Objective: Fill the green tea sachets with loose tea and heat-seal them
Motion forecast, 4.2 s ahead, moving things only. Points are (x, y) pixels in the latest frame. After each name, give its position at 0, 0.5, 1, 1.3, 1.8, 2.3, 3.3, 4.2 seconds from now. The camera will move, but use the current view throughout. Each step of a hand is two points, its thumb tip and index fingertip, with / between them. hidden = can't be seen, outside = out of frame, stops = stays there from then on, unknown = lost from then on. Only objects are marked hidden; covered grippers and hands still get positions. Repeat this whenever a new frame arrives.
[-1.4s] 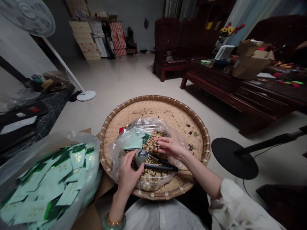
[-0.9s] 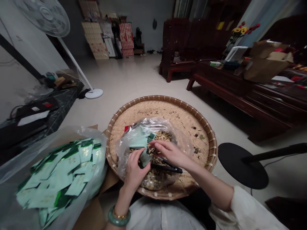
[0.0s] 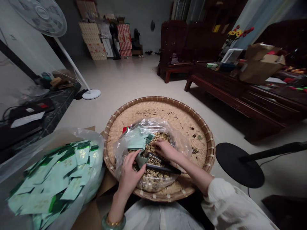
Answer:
green tea sachet: (141, 159) (142, 159) (143, 161) (141, 163) (144, 160) (149, 167) (138, 162) (148, 171)
black handheld heat sealer: (164, 167) (164, 167) (164, 167) (164, 167) hidden hidden (155, 161) (159, 157)
left hand: (142, 163)/(141, 151) (143, 163)/(141, 151) (144, 163)/(142, 150) (141, 165)/(139, 152) (146, 163)/(137, 149) (149, 167)/(147, 161) (145, 166)/(141, 160) (146, 163)/(150, 167)
right hand: (156, 151)/(152, 146) (158, 147)/(154, 146) (150, 155)/(145, 151) (156, 155)/(149, 153) (151, 158)/(147, 154) (149, 159)/(150, 160) (158, 169)/(156, 154) (155, 159)/(153, 161)

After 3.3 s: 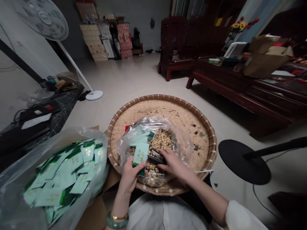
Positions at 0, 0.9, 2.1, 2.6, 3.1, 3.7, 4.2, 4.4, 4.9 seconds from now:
green tea sachet: (141, 158) (150, 167) (150, 164) (145, 162) (152, 170) (82, 175) stops
green tea sachet: hidden hidden hidden hidden hidden (136, 138) (136, 138) (138, 139) (152, 160)
black handheld heat sealer: (157, 158) (160, 153) (165, 155) (164, 146) hidden hidden (165, 150) stops
left hand: (147, 162)/(143, 157) (148, 159)/(152, 163) (146, 159)/(149, 167) (141, 158)/(146, 162) (150, 162)/(150, 173) (109, 164)/(123, 152) (126, 160)/(131, 153) (129, 160)/(131, 153) (147, 164)/(144, 155)
right hand: (161, 166)/(158, 151) (157, 155)/(155, 157) (157, 156)/(156, 153) (162, 152)/(163, 145) (151, 150)/(156, 156) (143, 144)/(142, 141) (144, 141)/(142, 141) (144, 141)/(143, 142) (163, 157)/(160, 163)

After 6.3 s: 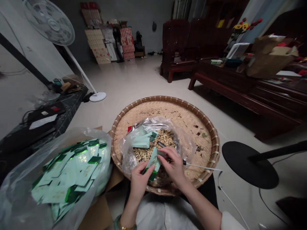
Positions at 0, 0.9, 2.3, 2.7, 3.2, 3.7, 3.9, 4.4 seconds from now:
green tea sachet: (153, 164) (154, 166) (158, 164) (163, 174) (162, 185) (141, 172) (137, 170) (138, 160)
left hand: (155, 166)/(155, 161) (154, 167)/(155, 163) (146, 166)/(148, 161) (152, 175)/(148, 161) (154, 186)/(159, 172) (141, 178)/(138, 165) (141, 175)/(136, 162) (143, 166)/(138, 154)
right hand: (160, 155)/(158, 151) (161, 156)/(158, 151) (164, 168)/(159, 168) (173, 173)/(159, 176) (176, 180)/(168, 188) (166, 166)/(159, 160) (162, 169)/(154, 157) (158, 167)/(150, 159)

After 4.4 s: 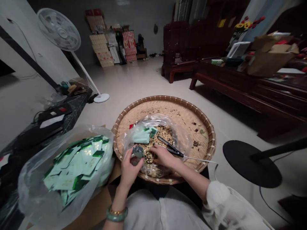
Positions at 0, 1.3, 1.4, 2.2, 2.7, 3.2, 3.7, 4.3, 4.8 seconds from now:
green tea sachet: (138, 153) (143, 148) (145, 148) (147, 148) (144, 153) (143, 152) (144, 151) (151, 153) (152, 155)
left hand: (142, 157)/(137, 148) (143, 152)/(141, 141) (144, 152)/(143, 141) (146, 153)/(146, 141) (144, 157)/(144, 144) (144, 155)/(142, 144) (147, 154)/(144, 143) (149, 155)/(148, 152) (152, 153)/(152, 152)
right hand: (156, 161)/(149, 153) (154, 147)/(154, 137) (154, 146)/(153, 137) (154, 143)/(148, 139) (150, 159)/(146, 147) (156, 150)/(155, 151) (150, 151)/(146, 146) (155, 147)/(155, 141) (154, 148)/(156, 152)

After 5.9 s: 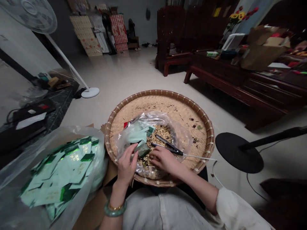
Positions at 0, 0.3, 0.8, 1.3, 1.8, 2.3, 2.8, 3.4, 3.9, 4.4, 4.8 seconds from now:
green tea sachet: (141, 149) (141, 149) (143, 150) (143, 146) (143, 147) (144, 150) (147, 153) (147, 155) (145, 154) (148, 158) (149, 159)
black handheld heat sealer: (168, 146) (168, 146) (168, 146) hidden hidden hidden hidden (164, 141) (164, 142) (159, 148) (159, 148)
left hand: (136, 152)/(138, 145) (135, 151)/(138, 147) (136, 150)/(140, 146) (141, 150)/(145, 148) (143, 153)/(146, 153) (143, 152)/(146, 151) (150, 154)/(150, 150) (153, 159)/(150, 153) (151, 159)/(147, 151) (154, 160)/(151, 154) (146, 152)/(150, 157)
right hand: (152, 161)/(149, 158) (145, 164)/(141, 162) (152, 160)/(147, 159) (146, 147)/(144, 145) (147, 149)/(141, 148) (148, 153)/(147, 150) (151, 145)/(150, 141) (161, 145)/(160, 138) (165, 148)/(164, 140) (160, 151)/(156, 148) (159, 149)/(157, 150)

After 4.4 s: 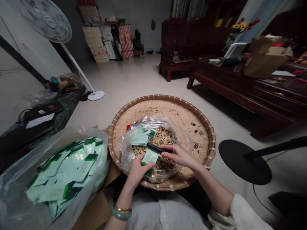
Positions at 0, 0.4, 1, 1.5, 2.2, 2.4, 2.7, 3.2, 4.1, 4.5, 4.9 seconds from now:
green tea sachet: (150, 161) (150, 161) (149, 161) (150, 161) (148, 159) (147, 159) (152, 164) (100, 156) (83, 168) stops
green tea sachet: hidden hidden hidden hidden hidden hidden hidden (139, 139) (139, 139) (139, 139) (144, 142)
black handheld heat sealer: (160, 151) (160, 151) (160, 150) (160, 150) (163, 145) (164, 145) (162, 147) (158, 150) hidden hidden hidden
left hand: (155, 162)/(152, 157) (147, 154)/(151, 160) (147, 154)/(149, 161) (147, 154)/(149, 163) (144, 154)/(146, 162) (143, 154)/(145, 161) (150, 157)/(148, 167) (97, 160)/(109, 148) unknown
right hand: (161, 154)/(157, 151) (160, 152)/(158, 153) (161, 152)/(158, 152) (160, 153)/(158, 153) (163, 148)/(161, 146) (167, 151)/(166, 144) (156, 148)/(155, 150) (161, 137)/(157, 144) (147, 140)/(145, 139) (145, 141)/(144, 138) (146, 144)/(146, 143)

